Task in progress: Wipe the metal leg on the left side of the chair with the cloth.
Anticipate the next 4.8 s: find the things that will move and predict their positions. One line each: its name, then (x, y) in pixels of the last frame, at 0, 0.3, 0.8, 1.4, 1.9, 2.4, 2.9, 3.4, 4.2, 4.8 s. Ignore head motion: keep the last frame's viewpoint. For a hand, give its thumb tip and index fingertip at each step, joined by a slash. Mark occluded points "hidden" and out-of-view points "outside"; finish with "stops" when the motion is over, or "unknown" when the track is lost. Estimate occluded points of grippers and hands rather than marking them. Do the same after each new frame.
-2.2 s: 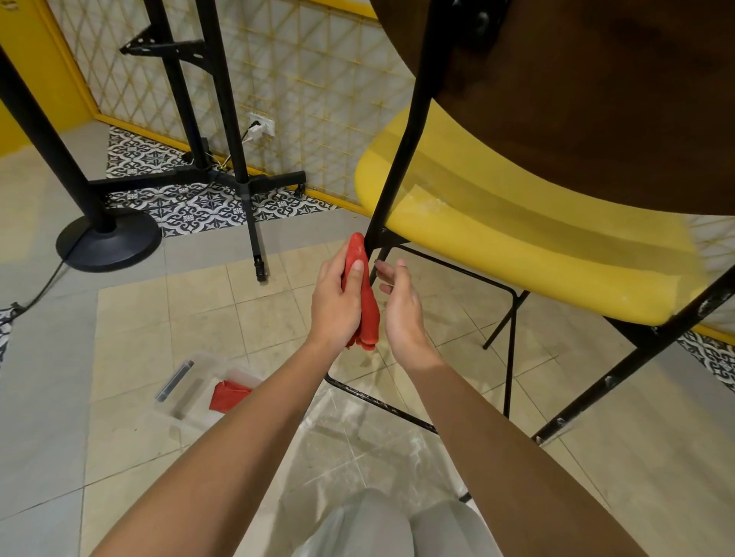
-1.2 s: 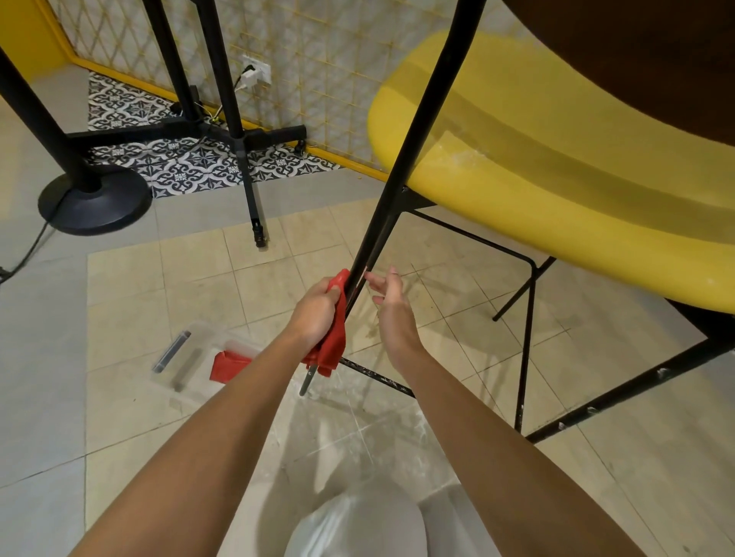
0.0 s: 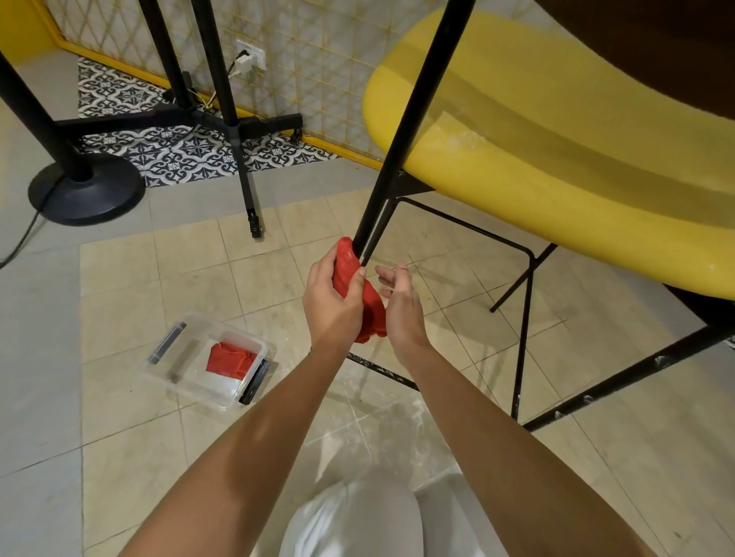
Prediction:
red cleaning cloth: (358, 292) (351, 307) (347, 312) (355, 333) (352, 298) (333, 333) (327, 344) (322, 346) (331, 362) (335, 323)
left hand: (361, 265)/(336, 239) (352, 280)/(334, 255) (345, 284)/(337, 264) (342, 288)/(361, 282) (308, 277)/(317, 264) (305, 291)/(314, 277) (303, 296)/(313, 282) (303, 309)/(312, 295) (339, 327)/(329, 325) (325, 297)/(309, 271)
right hand: (401, 263)/(370, 264) (399, 265)/(367, 265) (391, 267)/(362, 271) (354, 295)/(346, 291) (357, 260)/(380, 234) (339, 305)/(349, 286) (330, 318)/(328, 306) (332, 327)/(327, 307) (342, 330)/(327, 326) (381, 300)/(363, 297)

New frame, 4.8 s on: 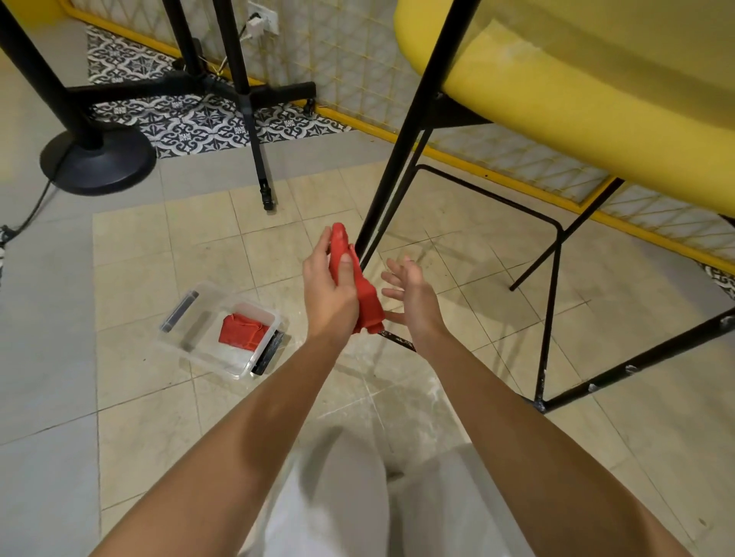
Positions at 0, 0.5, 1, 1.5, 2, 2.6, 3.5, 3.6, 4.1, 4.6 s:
red cleaning cloth: (356, 281) (360, 297) (357, 297) (355, 298) (343, 311) (338, 324) (347, 302) (344, 308) (357, 341) (380, 306)
left hand: (345, 251)/(328, 225) (343, 267)/(339, 247) (345, 273)/(342, 248) (344, 273)/(346, 251) (334, 289)/(339, 270) (328, 300)/(334, 286) (340, 284)/(339, 262) (338, 288)/(337, 268) (339, 317)/(356, 301) (328, 306)/(334, 292)
right hand: (405, 258)/(385, 258) (396, 243)/(372, 247) (386, 254)/(359, 260) (376, 259)/(346, 268) (374, 263)/(344, 272) (371, 273)/(345, 285) (378, 269)/(349, 279) (377, 274)/(350, 286) (349, 311)/(345, 311) (383, 289)/(389, 265)

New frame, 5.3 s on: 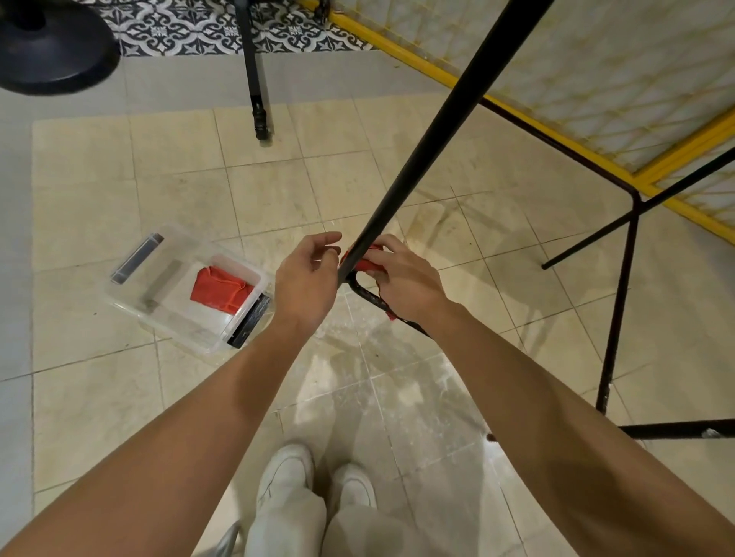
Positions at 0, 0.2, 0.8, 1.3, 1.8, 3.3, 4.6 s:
red cleaning cloth: (370, 264) (370, 253) (368, 271) (370, 279) (401, 241) (374, 298) (345, 305)
left hand: (325, 248)/(340, 232) (324, 255)/(339, 240) (326, 256)/(337, 241) (331, 261)/(344, 246) (334, 244)/(351, 233) (315, 269)/(329, 254) (319, 258)/(316, 253)
right hand: (371, 262)/(352, 249) (376, 249)/(361, 230) (370, 276)/(350, 259) (372, 282)/(354, 262) (398, 224)/(394, 207) (391, 317)/(353, 294) (355, 281)/(362, 256)

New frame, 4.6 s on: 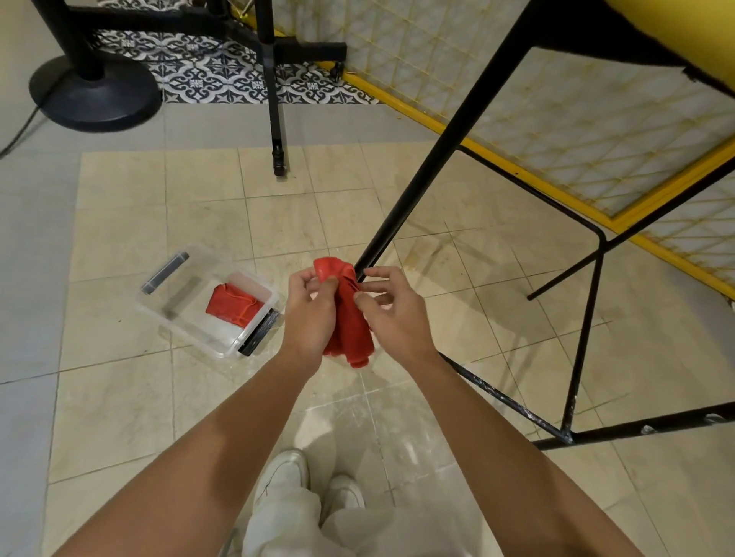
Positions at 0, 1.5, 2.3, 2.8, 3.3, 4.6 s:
red cleaning cloth: (347, 310) (335, 321) (334, 323) (332, 324) (332, 322) (315, 336)
left hand: (328, 272)/(325, 268) (332, 299)/(328, 280) (328, 305)/(326, 284) (325, 303)/(326, 287) (326, 298)/(332, 283) (293, 316)/(304, 309)
right hand: (356, 291)/(362, 271) (347, 318)/(343, 312) (342, 302)/(330, 302) (350, 310)/(343, 307) (353, 310)/(340, 312) (327, 325)/(324, 320)

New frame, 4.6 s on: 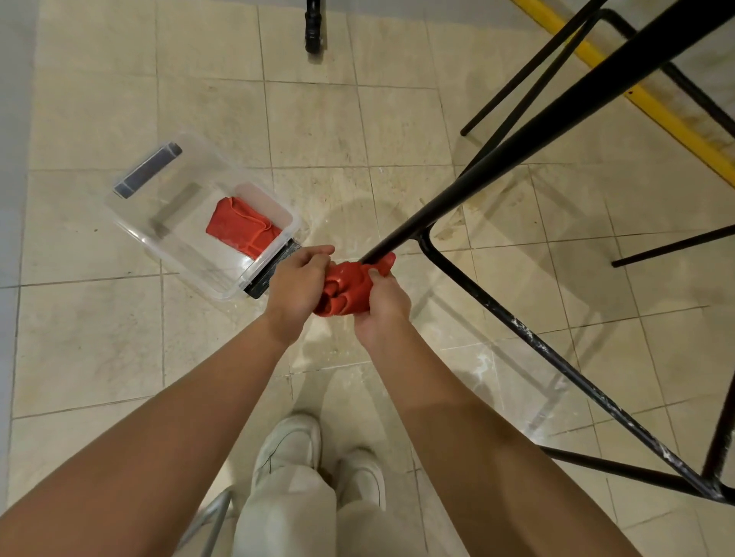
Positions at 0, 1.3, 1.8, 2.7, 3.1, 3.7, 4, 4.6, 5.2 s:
red cleaning cloth: (349, 287) (360, 308) (339, 313) (344, 297) (349, 290) (348, 294) (339, 305) (383, 325) (491, 278)
left hand: (322, 256)/(337, 247) (362, 270)/(356, 269) (332, 285)/(328, 270) (334, 267)/(334, 258) (336, 261)/(344, 255) (336, 265)/(339, 257) (327, 276)/(330, 269) (362, 266)/(370, 263) (420, 254)/(416, 234)
right hand: (367, 273)/(362, 265) (362, 284)/(375, 263) (377, 306)/(389, 269) (379, 257)/(364, 249) (366, 260)/(350, 256) (373, 263)/(353, 261) (373, 268)/(359, 271) (362, 274)/(359, 280) (502, 224)/(516, 196)

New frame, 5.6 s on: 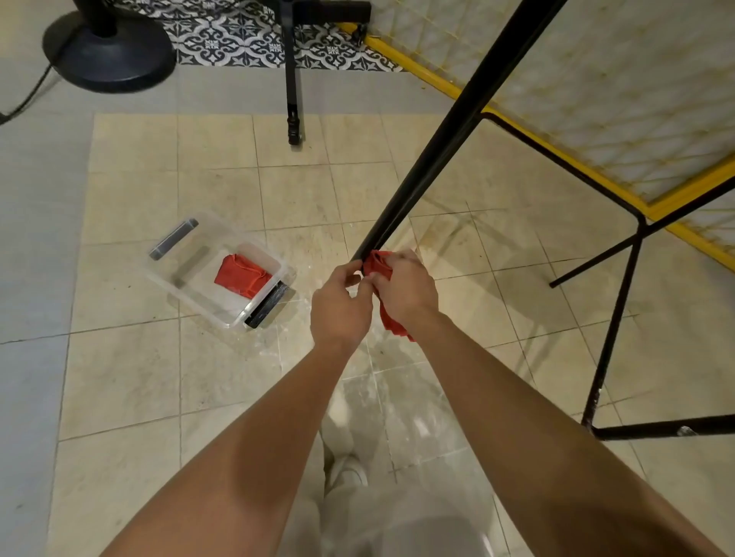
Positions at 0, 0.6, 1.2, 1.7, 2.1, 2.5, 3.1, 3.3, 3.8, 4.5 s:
red cleaning cloth: (384, 287) (375, 270) (394, 292) (397, 296) (407, 308) (402, 305) (391, 297) (407, 305) (420, 336) (417, 316)
left hand: (364, 275)/(360, 260) (363, 272)/(357, 259) (377, 282)/(372, 266) (369, 286)/(367, 264) (361, 285)/(357, 264) (377, 286)/(372, 265) (388, 290)/(382, 277) (387, 296)/(383, 278) (421, 288)/(423, 306) (418, 304)/(419, 264)
right hand: (375, 266)/(376, 256) (383, 280)/(372, 260) (388, 300)/(396, 283) (394, 303)/(400, 289) (418, 318)/(419, 308) (411, 314)/(412, 303) (404, 314)/(406, 294) (413, 321)/(413, 296) (421, 310)/(435, 300) (472, 344)/(476, 320)

